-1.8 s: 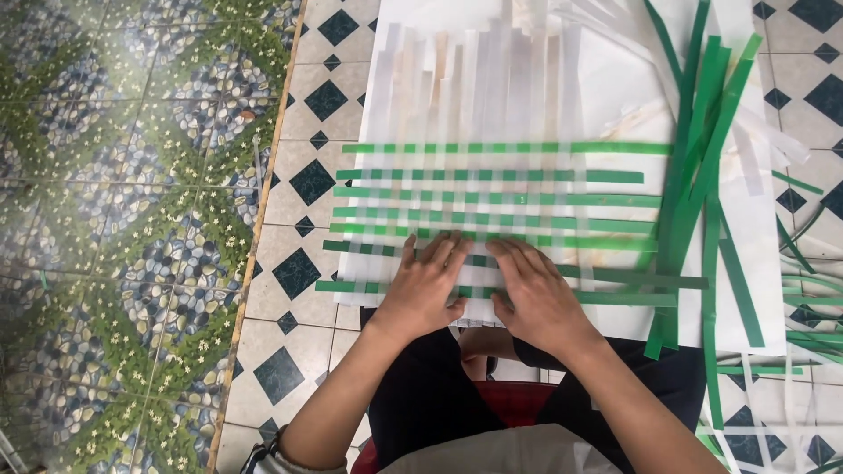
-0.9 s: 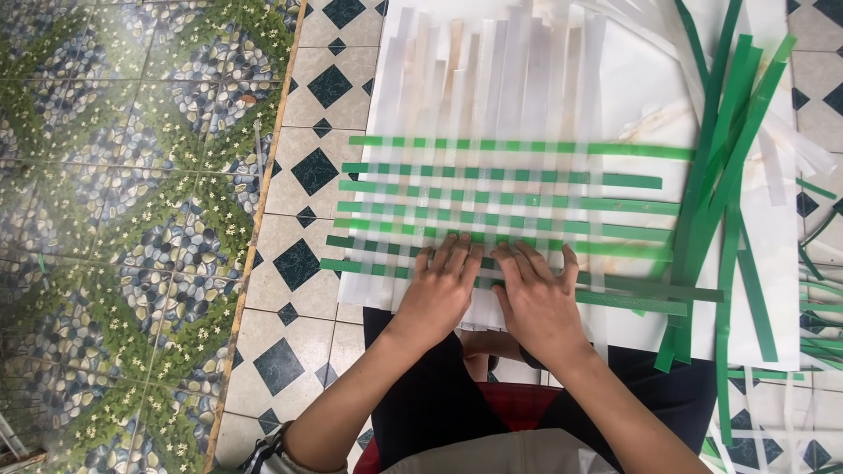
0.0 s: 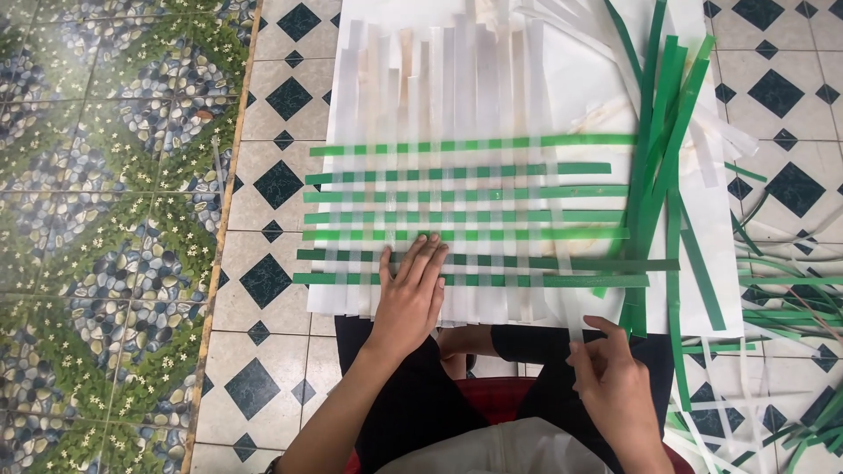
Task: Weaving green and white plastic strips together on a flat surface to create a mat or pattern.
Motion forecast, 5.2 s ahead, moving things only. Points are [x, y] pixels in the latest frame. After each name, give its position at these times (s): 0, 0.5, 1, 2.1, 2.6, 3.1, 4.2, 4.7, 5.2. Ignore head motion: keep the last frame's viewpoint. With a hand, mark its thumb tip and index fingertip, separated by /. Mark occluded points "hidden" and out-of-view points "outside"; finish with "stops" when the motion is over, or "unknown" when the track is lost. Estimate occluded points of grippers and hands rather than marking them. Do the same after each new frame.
translucent white plastic strip: [552, 183] [550, 179] [542, 169] [538, 168] stops
left hand: [441, 279]/[447, 247] [443, 280]/[449, 247] [440, 278]/[443, 245] [438, 279]/[442, 245] [436, 280]/[442, 246] [437, 280]/[443, 247] [532, 295]/[526, 249] stops
right hand: [576, 350]/[588, 324] [569, 329]/[571, 304] [567, 322]/[570, 306] [557, 307]/[557, 296] [551, 307]/[553, 298] [548, 311]/[552, 301] [549, 314]/[552, 302] [549, 315]/[553, 308] [542, 315]/[548, 301]

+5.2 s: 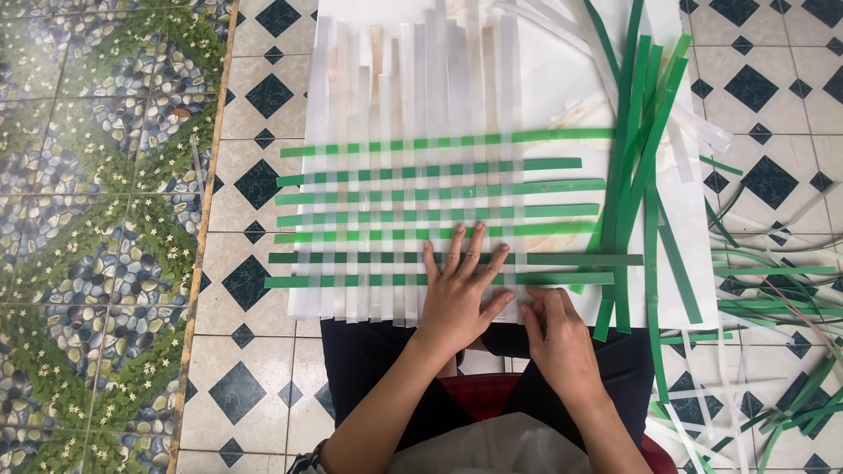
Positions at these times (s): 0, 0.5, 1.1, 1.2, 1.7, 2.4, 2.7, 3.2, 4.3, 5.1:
translucent white plastic strip: [515, 165] [521, 155] [521, 155] [521, 155] [521, 139] [517, 139] [515, 145] [522, 160] stops
long green plastic strip: [618, 158] [618, 158] [618, 158] [618, 158] [618, 158] [618, 158] [618, 158] [618, 158] [637, 156] [642, 157]
bunch of green plastic strips: [640, 170] [640, 170] [640, 170] [640, 170] [640, 170] [640, 170] [640, 170] [640, 170] [652, 171] [659, 171]
left hand: [515, 294]/[509, 247] [512, 295]/[508, 251] [514, 283]/[513, 239] [514, 282]/[513, 238] [456, 229]/[447, 199] [375, 189]/[341, 161] stops
right hand: [525, 311]/[531, 297] [526, 263]/[525, 238] [495, 164]/[516, 130] [495, 164]/[516, 130] [506, 169]/[530, 146] [508, 164]/[518, 146] [505, 165]/[517, 144] [563, 184]/[584, 134] [629, 204]/[667, 169] [630, 206]/[658, 200]

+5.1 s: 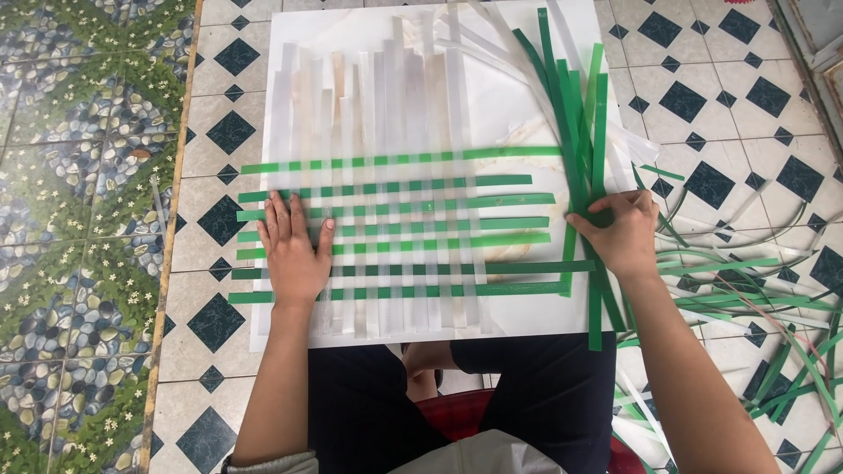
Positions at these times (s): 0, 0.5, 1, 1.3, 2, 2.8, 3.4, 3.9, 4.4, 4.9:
long green plastic strip: [577, 174] [579, 177] [588, 183] [598, 189] [413, 132] [397, 396] [447, 356] [426, 359] [487, 373] [523, 349]
left hand: [331, 219]/[295, 196] [331, 219]/[294, 195] [331, 219]/[295, 196] [331, 219]/[295, 195] [328, 222]/[289, 195] [327, 223]/[290, 196] [314, 344]/[379, 277] [260, 311]/[306, 297] [224, 343]/[254, 335] [254, 326]/[252, 309]
right hand: [571, 220]/[595, 212] [574, 219]/[590, 220] [597, 216]/[601, 218] [610, 213]/[609, 214] [602, 274]/[600, 280] [559, 405]/[575, 407] [604, 396]/[611, 402] [631, 385]/[640, 391] [715, 375]/[719, 365] [768, 357]/[749, 338]

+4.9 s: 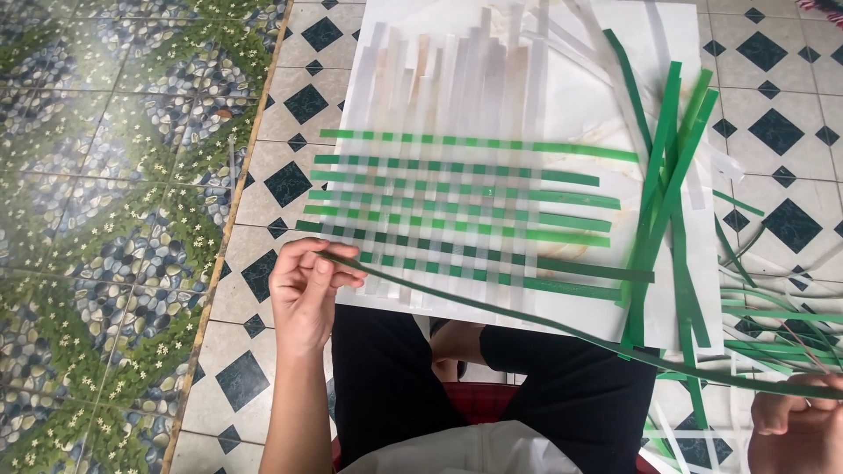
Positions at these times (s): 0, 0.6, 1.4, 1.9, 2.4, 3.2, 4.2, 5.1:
long green plastic strip: [573, 333] [565, 335] [650, 349] [614, 317] [511, 132] [470, 120] [487, 138] [634, 252]
left hand: [326, 263]/[326, 247] [345, 259]/[347, 252] [466, 314]/[455, 321] [424, 276]/[421, 278] [342, 133]/[333, 129] [326, 107]/[308, 99] [321, 112]/[319, 97] [437, 255]/[435, 249]
right hand: [842, 400]/[823, 376] [796, 405]/[791, 393] [646, 372]/[632, 335] [765, 348]/[766, 331] [655, 124]/[680, 137] [609, 121]/[612, 137] [679, 162]/[667, 166] [738, 296]/[812, 224]

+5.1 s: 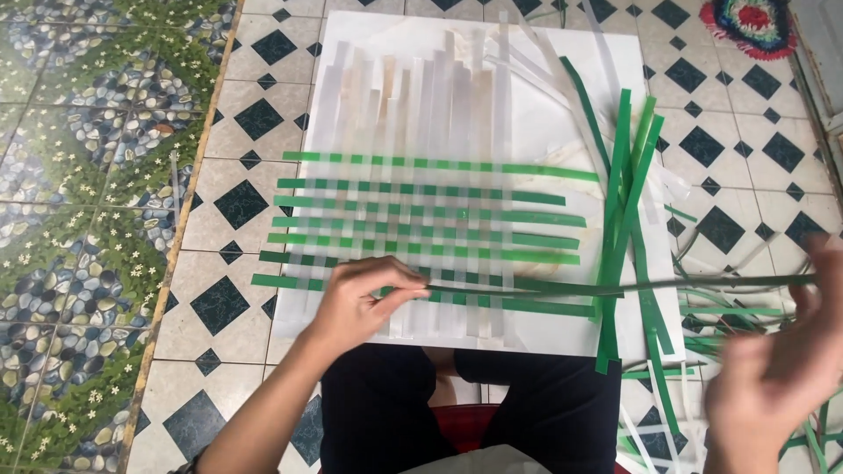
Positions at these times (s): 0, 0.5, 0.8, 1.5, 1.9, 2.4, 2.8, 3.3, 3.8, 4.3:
long green plastic strip: [626, 287] [653, 205] [681, 190] [648, 197] [641, 189] [577, 200] [634, 220] [637, 228] [628, 204] [610, 216]
left hand: [424, 292]/[422, 286] [488, 201]/[485, 174] [510, 190]/[496, 155] [511, 183]/[495, 149] [511, 186]/[494, 150] [507, 188]/[499, 152] [507, 188]/[497, 153] [507, 188]/[497, 153] [511, 188]/[491, 143] [510, 190]/[488, 134]
right hand: [726, 329]/[783, 258] [572, 197]/[604, 212] [573, 158]/[601, 172] [539, 150]/[543, 163] [541, 150]/[544, 166] [518, 139]/[526, 150] [510, 137]/[521, 161] [513, 141]/[528, 167] [511, 139]/[526, 167] [516, 138]/[522, 142]

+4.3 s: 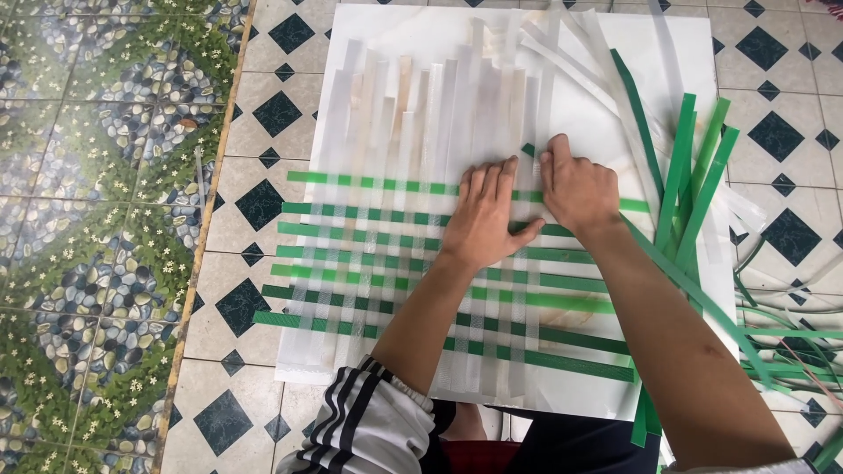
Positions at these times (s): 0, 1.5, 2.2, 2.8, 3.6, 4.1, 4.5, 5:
long green plastic strip: [661, 261] [686, 194] [682, 198] [682, 196] [679, 198] [684, 197] [683, 194] [685, 185]
left hand: [539, 224]/[514, 159] [543, 225]/[520, 152] [542, 226]/[513, 145] [547, 226]/[516, 146] [546, 230]/[506, 139] [548, 225]/[507, 143] stops
right hand: [548, 161]/[556, 163] [554, 173]/[562, 157] [558, 171]/[563, 159] [559, 172]/[563, 158] [554, 173]/[563, 152] [562, 174]/[569, 151] [556, 169]/[562, 152] [556, 170]/[564, 154]

